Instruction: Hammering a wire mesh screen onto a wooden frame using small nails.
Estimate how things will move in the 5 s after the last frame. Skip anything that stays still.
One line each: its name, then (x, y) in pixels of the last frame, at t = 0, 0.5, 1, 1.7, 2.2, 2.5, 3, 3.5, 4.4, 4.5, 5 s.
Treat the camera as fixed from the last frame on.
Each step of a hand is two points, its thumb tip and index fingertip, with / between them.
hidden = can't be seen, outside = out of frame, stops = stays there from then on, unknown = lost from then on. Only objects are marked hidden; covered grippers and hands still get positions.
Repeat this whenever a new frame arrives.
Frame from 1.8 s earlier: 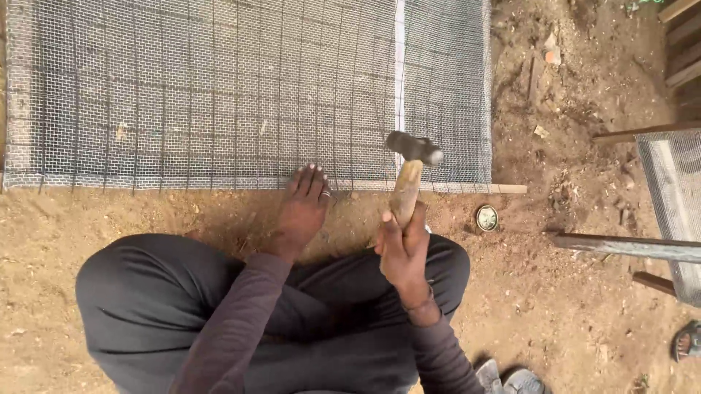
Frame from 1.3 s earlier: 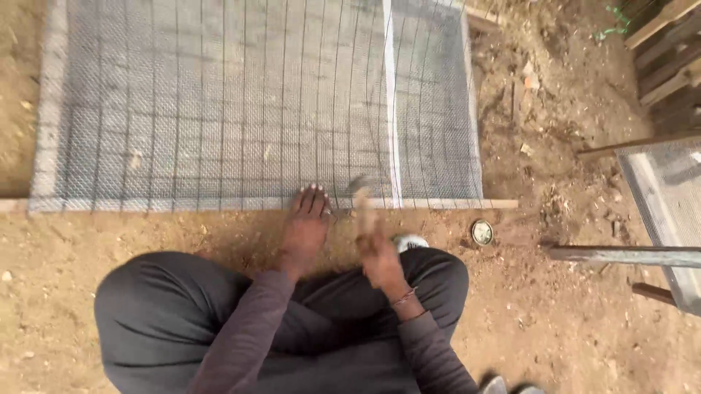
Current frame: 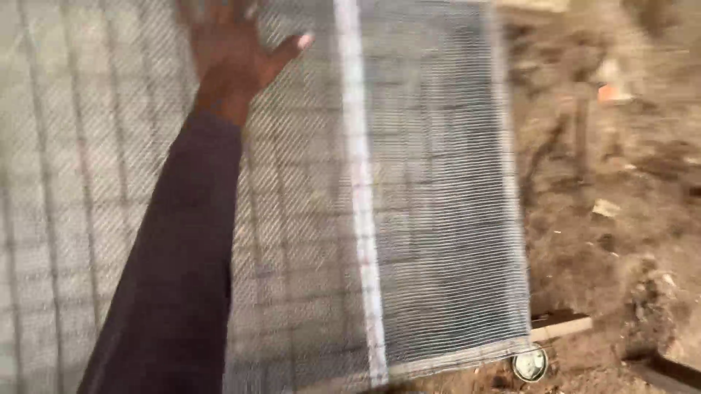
left hand: (307, 47)/outside (304, 64)/outside (295, 73)/(249, 11) outside outside/(390, 382) (385, 378)/(375, 364) (365, 367)/(364, 366) outside outside outside outside

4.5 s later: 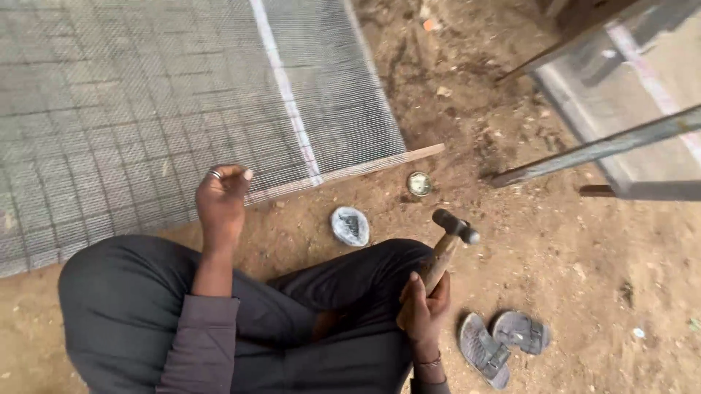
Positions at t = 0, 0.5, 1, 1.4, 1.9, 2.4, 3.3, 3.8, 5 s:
ball-peen hammer with wooden handle: (441, 256) (418, 197) (422, 197) (403, 198) (391, 195) (389, 195) (386, 197) (387, 196) (378, 199)
small metal nail: hidden hidden (309, 182) (324, 172) (321, 175) (320, 177) (321, 175) (322, 175) hidden
left hand: (252, 175)/(245, 174) (230, 197)/(224, 194) (307, 188)/(303, 185) (321, 172)/(323, 164) (319, 173)/(320, 170) (319, 174)/(323, 174) (318, 173)/(322, 170) (320, 175)/(324, 173) (322, 182)/(324, 170)
right hand: (415, 273)/(423, 264) (393, 223)/(412, 201) (399, 217)/(408, 201) (382, 219)/(394, 209) (373, 216)/(383, 207) (371, 216)/(380, 204) (367, 216)/(380, 204) (368, 216)/(382, 203) (362, 222)/(376, 205)

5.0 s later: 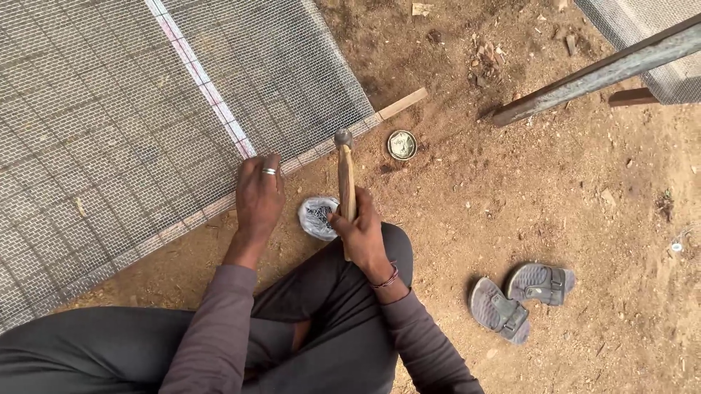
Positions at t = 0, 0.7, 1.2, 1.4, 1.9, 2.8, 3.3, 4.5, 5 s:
ball-peen hammer with wooden handle: (346, 184) (305, 187) (304, 187) (314, 182) (323, 181) (323, 181) (344, 177) (330, 179) (323, 173)
left hand: (279, 171)/(277, 156) (278, 168)/(267, 140) (281, 167)/(266, 140) (281, 168)/(265, 138) (280, 180)/(269, 148) (280, 195)/(273, 159) (288, 193)/(278, 158) (283, 195)/(280, 161) (280, 193)/(279, 160)
right hand: (329, 217)/(345, 191) (305, 227)/(306, 200) (306, 225)/(309, 205) (308, 224)/(311, 203) (318, 219)/(320, 198) (310, 220)/(313, 193) (318, 216)/(327, 192) (355, 190)/(363, 179) (339, 196)/(342, 184)

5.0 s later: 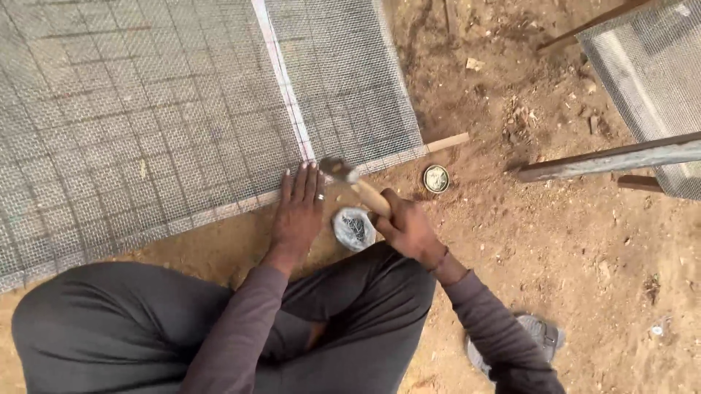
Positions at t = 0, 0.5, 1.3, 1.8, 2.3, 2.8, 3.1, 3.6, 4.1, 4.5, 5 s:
ball-peen hammer with wooden handle: (364, 192) (378, 188) (390, 198) (413, 242) (419, 244) (421, 244) (420, 246) (422, 245) (411, 245) stops
left hand: (313, 202)/(319, 171) (311, 203)/(321, 171) (314, 205)/(319, 176) (342, 237)/(341, 234) (340, 237)/(343, 231) (362, 243)/(358, 237) (354, 264)/(355, 256) (354, 266)/(360, 256) (335, 271)/(330, 265) (317, 266)/(324, 261) (368, 189)/(365, 184)
right hand: (375, 216)/(379, 205) (381, 217)/(382, 204) (397, 228)/(406, 220) (400, 273)/(402, 273) (404, 274)/(408, 278) (403, 274)/(408, 279) (403, 275)/(407, 280) (406, 276)/(409, 276) (403, 277)/(406, 266) (402, 279)/(404, 275) (404, 280)/(402, 271)

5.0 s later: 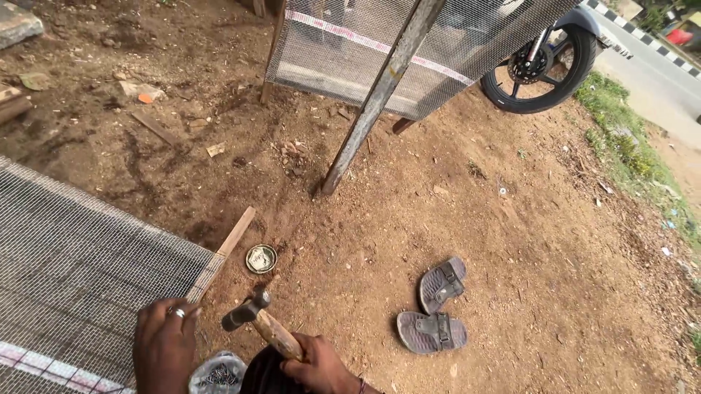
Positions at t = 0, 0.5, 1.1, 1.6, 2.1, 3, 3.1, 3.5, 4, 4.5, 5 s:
ball-peen hammer with wooden handle: (271, 329) (270, 325) (270, 326) (280, 322) (285, 321) (285, 319) (285, 319) (273, 308) (221, 284) (228, 278) (228, 282)
left hand: (198, 317)/(194, 314) (196, 303)/(195, 293) (196, 304)/(195, 289) (198, 292)/(197, 284) (190, 289)/(190, 281) (193, 290)/(187, 280) (193, 290)/(185, 280) (195, 291)/(177, 276) (191, 289)/(170, 269) (190, 285)/(156, 269) (190, 285)/(158, 268)
right hand: (286, 367)/(284, 357) (284, 362)/(282, 356) (283, 360)/(286, 359) (289, 363)/(286, 351) (296, 359)/(296, 355) (291, 356)/(295, 358) (291, 356)/(295, 358) (281, 346)/(283, 338) (235, 314)/(242, 294) (239, 312)/(246, 297) (243, 310)/(247, 301)

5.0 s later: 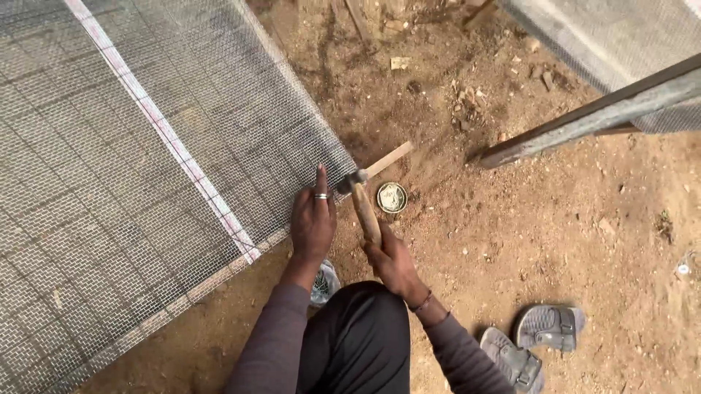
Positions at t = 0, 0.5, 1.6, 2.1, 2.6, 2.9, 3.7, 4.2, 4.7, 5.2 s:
ball-peen hammer with wooden handle: (363, 209) (398, 191) (369, 198) (358, 200) (357, 205) (384, 208) (388, 207) (410, 256) (408, 255) (407, 251)
left hand: (331, 195)/(319, 168) (331, 221)/(313, 188) (313, 217)/(317, 186) (313, 217)/(318, 186) (311, 218)/(318, 185) (309, 219)/(318, 185) (320, 236)/(321, 211) (319, 290)/(320, 284) (327, 276)/(322, 262) (350, 186)/(351, 182)
right hand: (365, 242)/(370, 235) (384, 227)/(384, 211) (381, 224)/(376, 230) (363, 231)/(368, 226) (370, 234)/(376, 223) (371, 235)/(376, 223) (381, 248)/(380, 244) (392, 288)/(391, 287) (390, 288)/(389, 287) (388, 284)/(387, 280)

